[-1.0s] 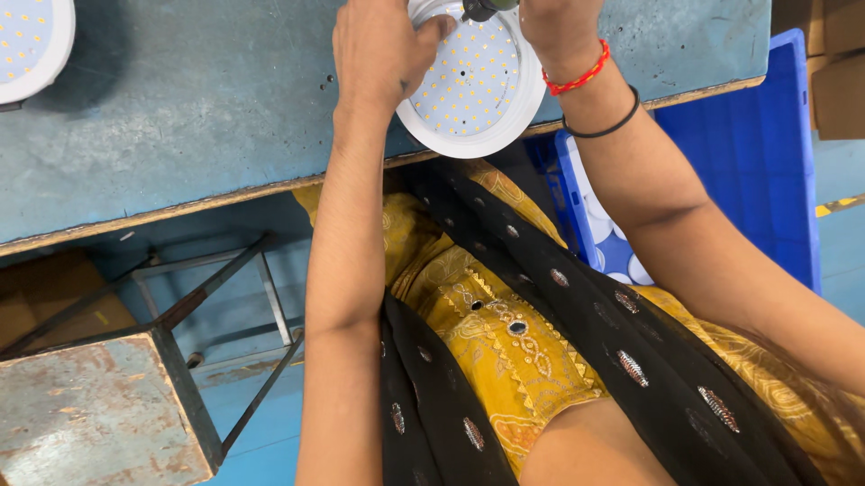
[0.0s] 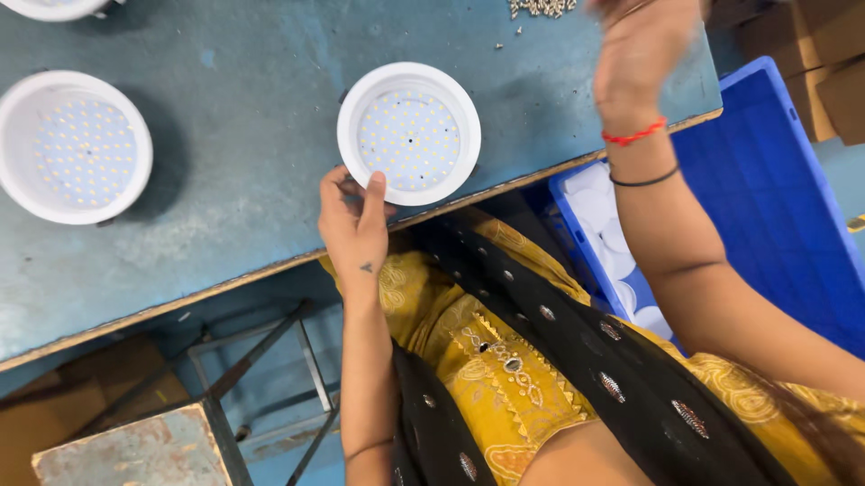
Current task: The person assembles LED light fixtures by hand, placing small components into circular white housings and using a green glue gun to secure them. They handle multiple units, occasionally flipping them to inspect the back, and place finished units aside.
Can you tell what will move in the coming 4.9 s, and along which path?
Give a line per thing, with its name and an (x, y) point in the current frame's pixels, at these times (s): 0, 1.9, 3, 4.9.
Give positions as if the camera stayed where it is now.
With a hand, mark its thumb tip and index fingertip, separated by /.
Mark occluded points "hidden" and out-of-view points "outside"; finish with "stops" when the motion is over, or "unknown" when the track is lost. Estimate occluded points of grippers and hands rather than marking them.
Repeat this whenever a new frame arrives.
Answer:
round white LED light housing: (408, 134) (438, 146) stops
left hand: (375, 172)/(355, 165) (402, 145)/(381, 122) (390, 137)/(377, 109) (381, 133)/(373, 110)

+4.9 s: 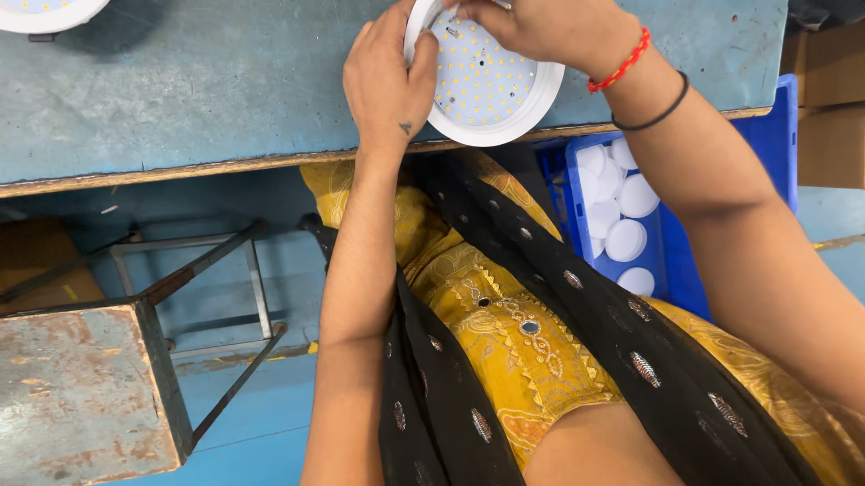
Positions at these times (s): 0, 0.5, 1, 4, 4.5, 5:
left hand: (423, 34)/(420, 2) (430, 26)/(420, 13) (433, 21)/(420, 17) (437, 33)/(425, 28) outside (417, 49)/(402, 22)

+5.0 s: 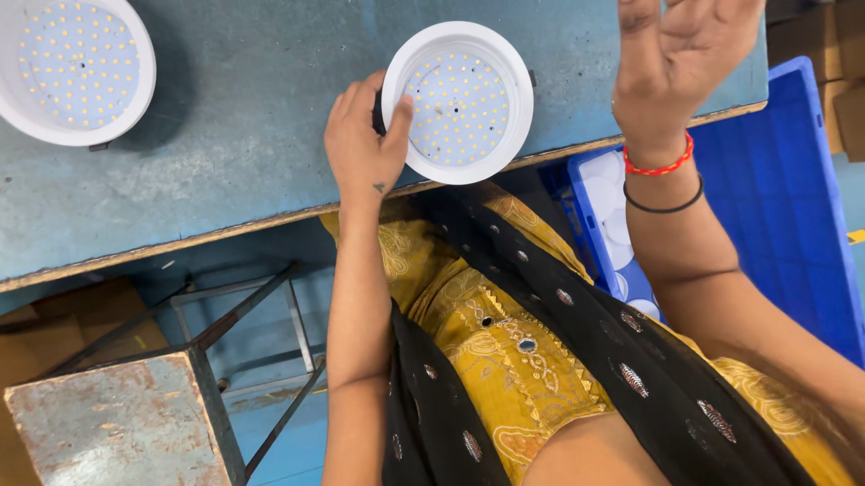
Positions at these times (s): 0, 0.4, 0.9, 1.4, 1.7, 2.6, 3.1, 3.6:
small metal screw: (438, 109) (438, 109) (434, 123) (437, 122) hidden hidden hidden (432, 83)
right hand: outside (466, 105)/(453, 92) (442, 123)/(440, 114) (457, 117)/(435, 111) (444, 132)/(444, 121) (435, 94)/(439, 85) (444, 92)/(440, 86) (445, 79)/(444, 75)

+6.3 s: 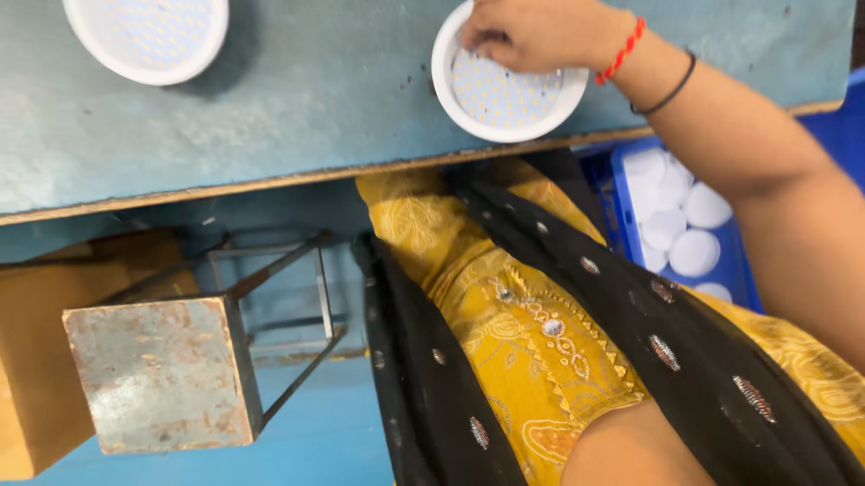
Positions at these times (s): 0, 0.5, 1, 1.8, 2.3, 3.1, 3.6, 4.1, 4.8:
round white LED light housing: (508, 68) (508, 68) (501, 80) (504, 65) (503, 64) (501, 66) (509, 65) (513, 63) (527, 58)
right hand: (486, 52)/(473, 47) (490, 46)/(475, 40) (504, 29)/(495, 18) (457, 49)/(466, 46) (466, 37)/(474, 31) (465, 27)/(481, 25) (477, 32)/(485, 23) (483, 34)/(491, 19) (492, 55)/(501, 40)

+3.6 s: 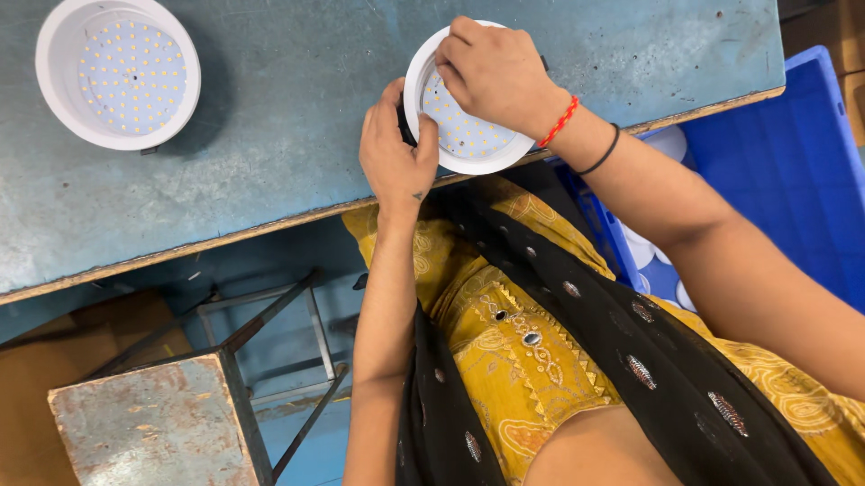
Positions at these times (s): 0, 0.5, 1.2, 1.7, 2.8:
round white LED light housing: (474, 99) (478, 96) (490, 91) stops
left hand: (424, 114)/(403, 82) (429, 111)/(408, 75) (439, 105)/(416, 68) stops
right hand: (442, 73)/(448, 65) (447, 74)/(453, 61) (457, 92)/(464, 78) (455, 86)/(459, 73) (456, 92)/(455, 80)

